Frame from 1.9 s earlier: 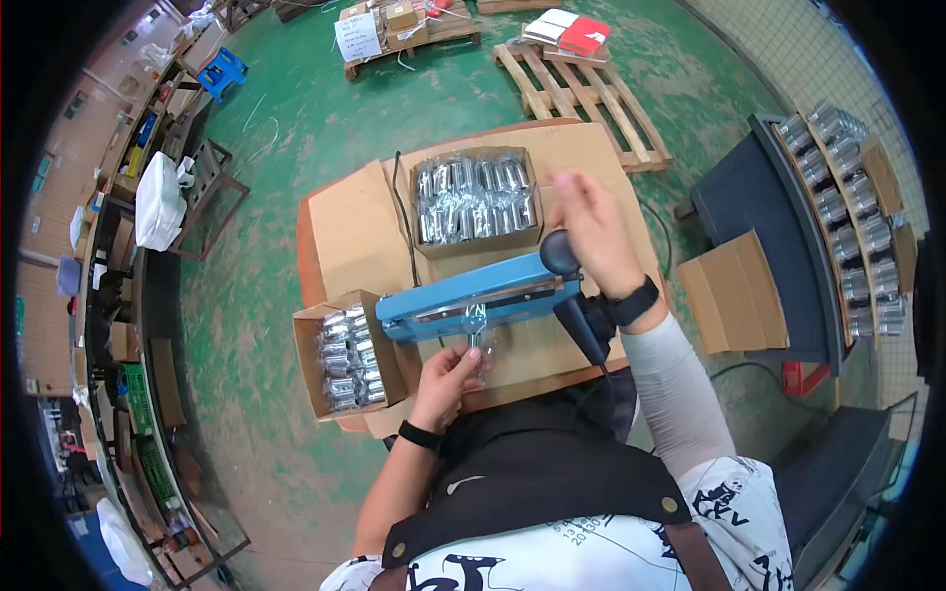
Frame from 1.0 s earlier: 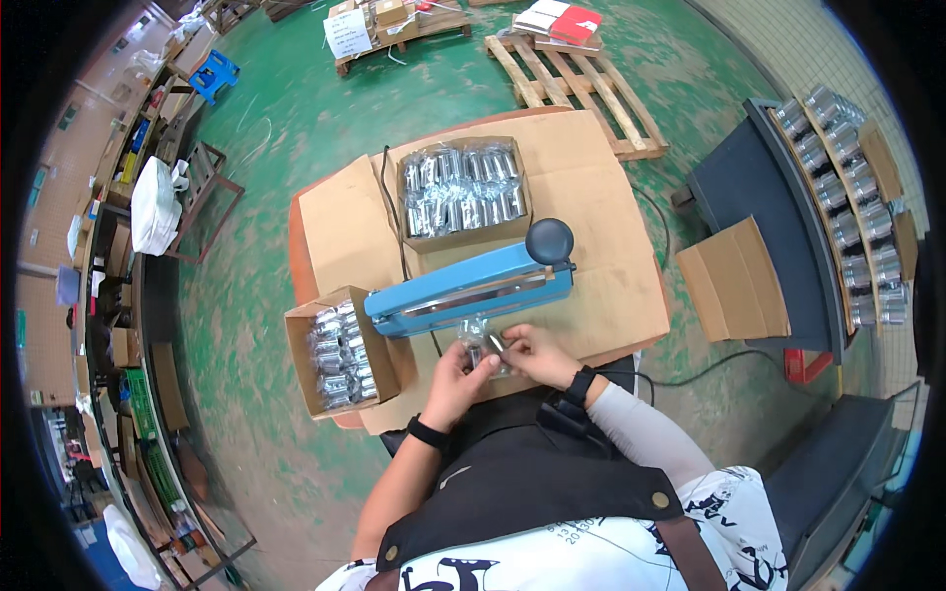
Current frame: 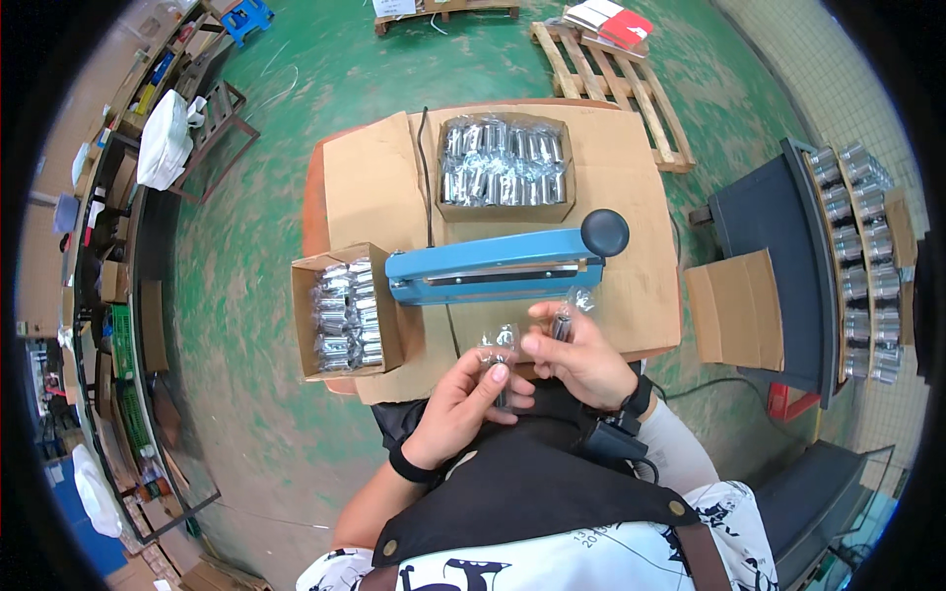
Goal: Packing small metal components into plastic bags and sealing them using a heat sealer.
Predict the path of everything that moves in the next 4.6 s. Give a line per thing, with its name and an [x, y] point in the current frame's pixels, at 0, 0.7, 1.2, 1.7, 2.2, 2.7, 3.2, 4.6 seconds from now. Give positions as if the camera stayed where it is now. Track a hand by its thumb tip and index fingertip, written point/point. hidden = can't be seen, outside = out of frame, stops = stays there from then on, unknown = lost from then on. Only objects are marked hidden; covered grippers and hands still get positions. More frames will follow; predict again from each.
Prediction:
metal cylinder in clear bag: [563, 324] [319, 283] [323, 281] [326, 282] [329, 280] [330, 278] [330, 275] hidden
left hand: [499, 370]/[514, 358] [386, 371]/[366, 355] [409, 363]/[384, 352] [413, 365]/[385, 351] [410, 362]/[384, 349] [412, 377]/[392, 364] [410, 372]/[393, 363] [395, 386]/[363, 372]
right hand: [533, 333]/[530, 318] [343, 287]/[345, 272] [351, 281]/[346, 269] [351, 296]/[355, 289] [354, 283]/[352, 279] [351, 283]/[355, 279] [353, 305]/[351, 284] [466, 347]/[450, 294]

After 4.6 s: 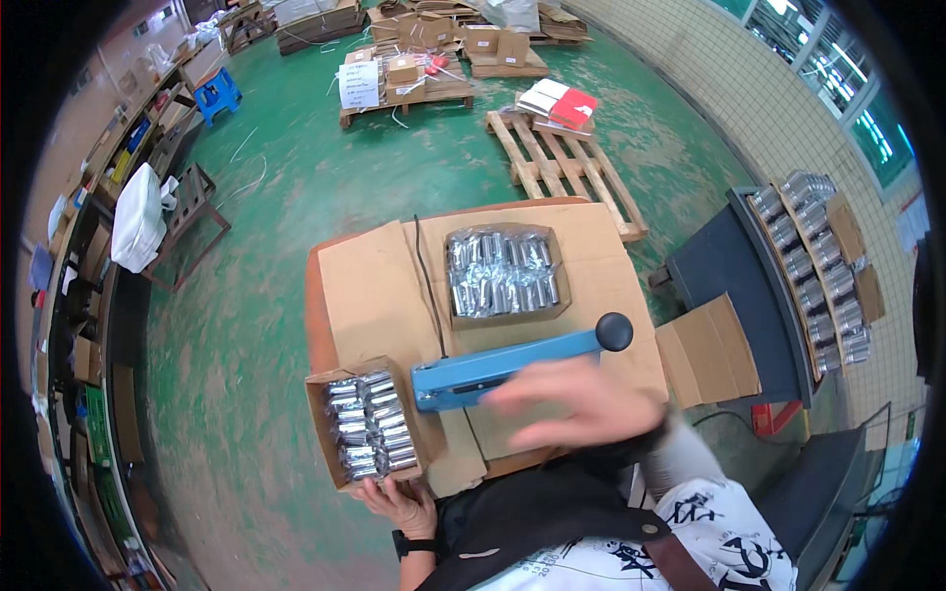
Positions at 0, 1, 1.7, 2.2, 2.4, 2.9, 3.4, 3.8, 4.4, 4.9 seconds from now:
metal cylinder in clear bag: hidden hidden hidden hidden hidden [555, 236] [582, 432] [507, 392] stops
left hand: [412, 485]/[386, 476] [465, 454]/[449, 430] [469, 475]/[458, 453] [473, 471]/[465, 452] [480, 464]/[474, 444] [492, 457]/[488, 440] [569, 445]/[578, 444] [510, 392]/[522, 395] [510, 401]/[516, 410] [514, 402]/[519, 408]
right hand: [521, 442]/[498, 401] [495, 310]/[486, 275] [496, 286]/[488, 259] [492, 293]/[496, 274] [493, 303]/[486, 261] [562, 243]/[563, 231] [601, 417]/[591, 403] [624, 302]/[622, 275] [576, 302]/[572, 287] [580, 291]/[578, 281]

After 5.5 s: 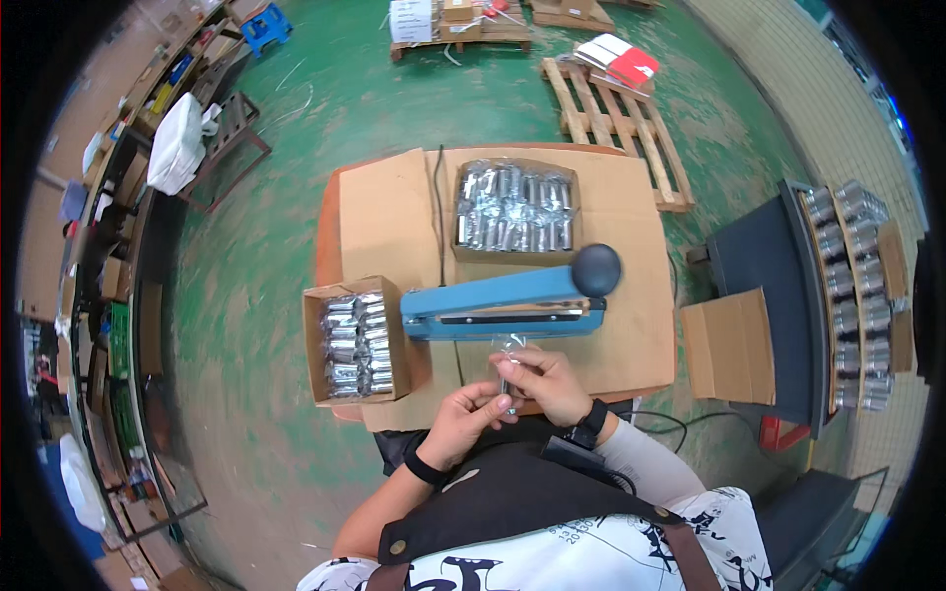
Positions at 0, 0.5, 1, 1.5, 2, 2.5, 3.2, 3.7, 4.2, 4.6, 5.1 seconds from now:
metal cylinder in clear bag: [508, 377] [477, 379] [421, 341] [333, 308] [347, 300] hidden hidden hidden hidden hidden hidden
metal cylinder in clear bag: hidden hidden hidden hidden hidden hidden hidden hidden [618, 411] [550, 408] [537, 423]
metal cylinder in clear bag: hidden hidden hidden hidden hidden hidden hidden hidden [604, 400] [530, 399] [513, 405]
left hand: [507, 400]/[515, 392] [478, 402]/[488, 398] [346, 321]/[346, 303] [363, 340]/[354, 316] [374, 353]/[358, 328] [391, 381]/[360, 358] [402, 399]/[387, 373] [418, 396]/[408, 371] [557, 404]/[577, 392] [542, 418]/[551, 414] [522, 419]/[533, 410]
right hand: [506, 366]/[491, 362] [481, 358]/[463, 360] [431, 363]/[414, 335] [347, 308]/[349, 303] [366, 312]/[367, 302] [622, 381]/[608, 365] [530, 238]/[522, 232] [509, 225]/[506, 224] [641, 383]/[624, 364] [564, 418]/[560, 369] [528, 407]/[522, 401]

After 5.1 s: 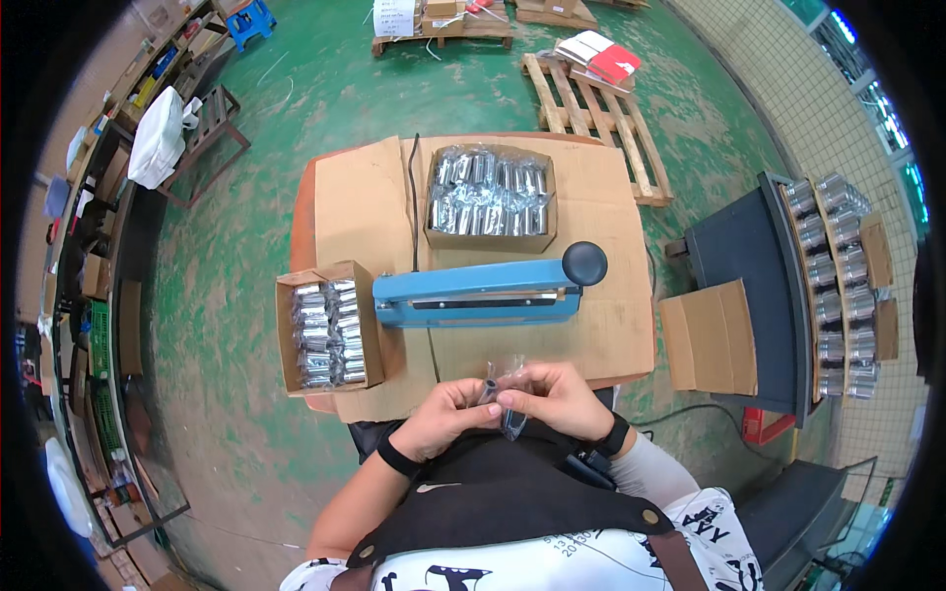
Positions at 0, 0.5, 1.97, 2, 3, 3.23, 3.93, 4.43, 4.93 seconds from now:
metal cylinder in clear bag: [513, 411] [499, 401] [480, 318] [480, 318] [478, 321] [485, 351] [440, 366] hidden hidden
metal cylinder in clear bag: [488, 393] [472, 389] [439, 326] [438, 326] [434, 337] [438, 356] [418, 387] [482, 315] [478, 324]
left hand: [497, 406]/[509, 398] [497, 395]/[511, 395] [477, 324]/[471, 328] [477, 324]/[471, 328] [475, 333]/[461, 344] [474, 362]/[455, 367] [435, 391]/[426, 382] [483, 324]/[494, 327] [471, 333]/[477, 341]
right hand: [503, 393]/[497, 389] [501, 384]/[488, 377] [553, 211]/[566, 203] [542, 213]/[560, 205] [558, 232]/[559, 222] [554, 220]/[559, 209] [554, 221]/[557, 214] [550, 224]/[554, 218] [556, 240]/[555, 235]

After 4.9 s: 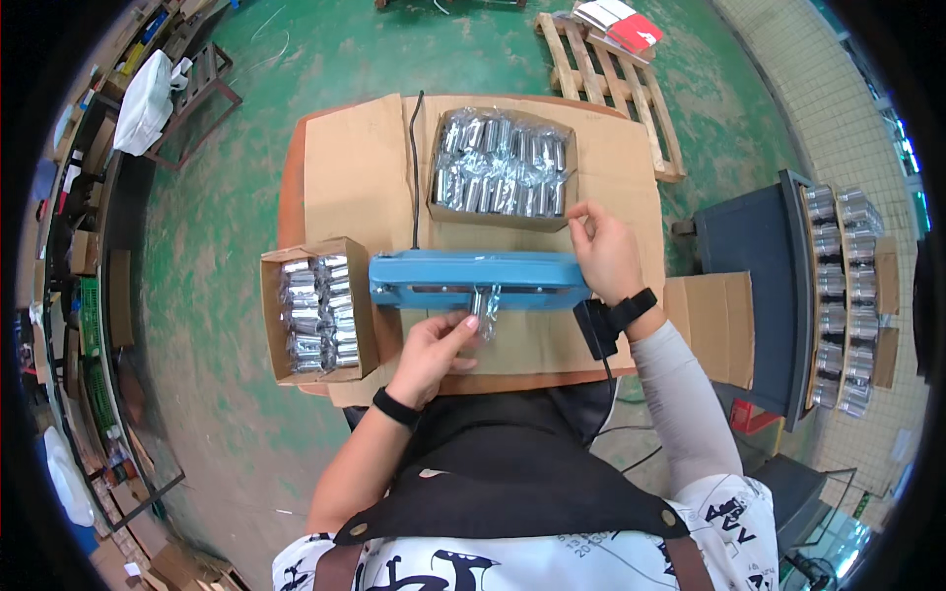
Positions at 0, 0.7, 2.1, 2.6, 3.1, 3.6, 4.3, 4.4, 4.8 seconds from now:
metal cylinder in clear bag: [482, 307] [438, 334] hidden hidden hidden hidden hidden hidden hidden
left hand: [474, 318]/[479, 324] [453, 352]/[435, 338] [331, 394]/[347, 401] [316, 393]/[333, 395] [348, 382]/[338, 385] [380, 383]/[344, 351] [363, 378]/[338, 358] [354, 379]/[330, 358] [464, 378]/[469, 364]
right hand: [572, 222]/[571, 216] [636, 210]/[636, 191] [369, 353]/[369, 337] [368, 339]/[364, 322] [367, 359]/[364, 344] [355, 343]/[353, 332] [510, 143]/[499, 139] [505, 144]/[498, 138] [575, 165]/[572, 134]

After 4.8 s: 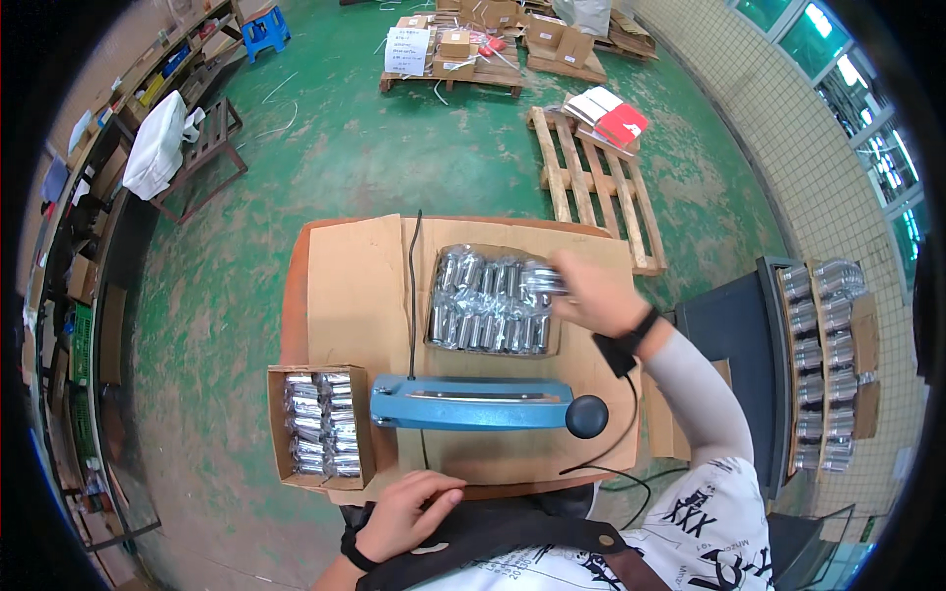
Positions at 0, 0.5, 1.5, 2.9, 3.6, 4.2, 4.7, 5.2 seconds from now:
metal cylinder in clear bag: [547, 276] [504, 507] [476, 502] [485, 430] [475, 431] [469, 459] [464, 464] [464, 464]
metal cylinder in clear bag: [545, 288] [492, 501] [449, 494] [447, 434] [441, 441] [434, 454] [421, 464] [470, 426]
left hand: [455, 497]/[459, 484] [500, 515]/[514, 505] [470, 501]/[477, 496] [479, 438]/[483, 434] [477, 439]/[476, 431] [471, 470]/[456, 462] [444, 471]/[428, 470] [473, 427]/[478, 433]
right hand: [557, 305]/[555, 276] [535, 516]/[528, 461] [477, 487]/[474, 495] [648, 370]/[642, 356] [546, 358]/[544, 355] stops

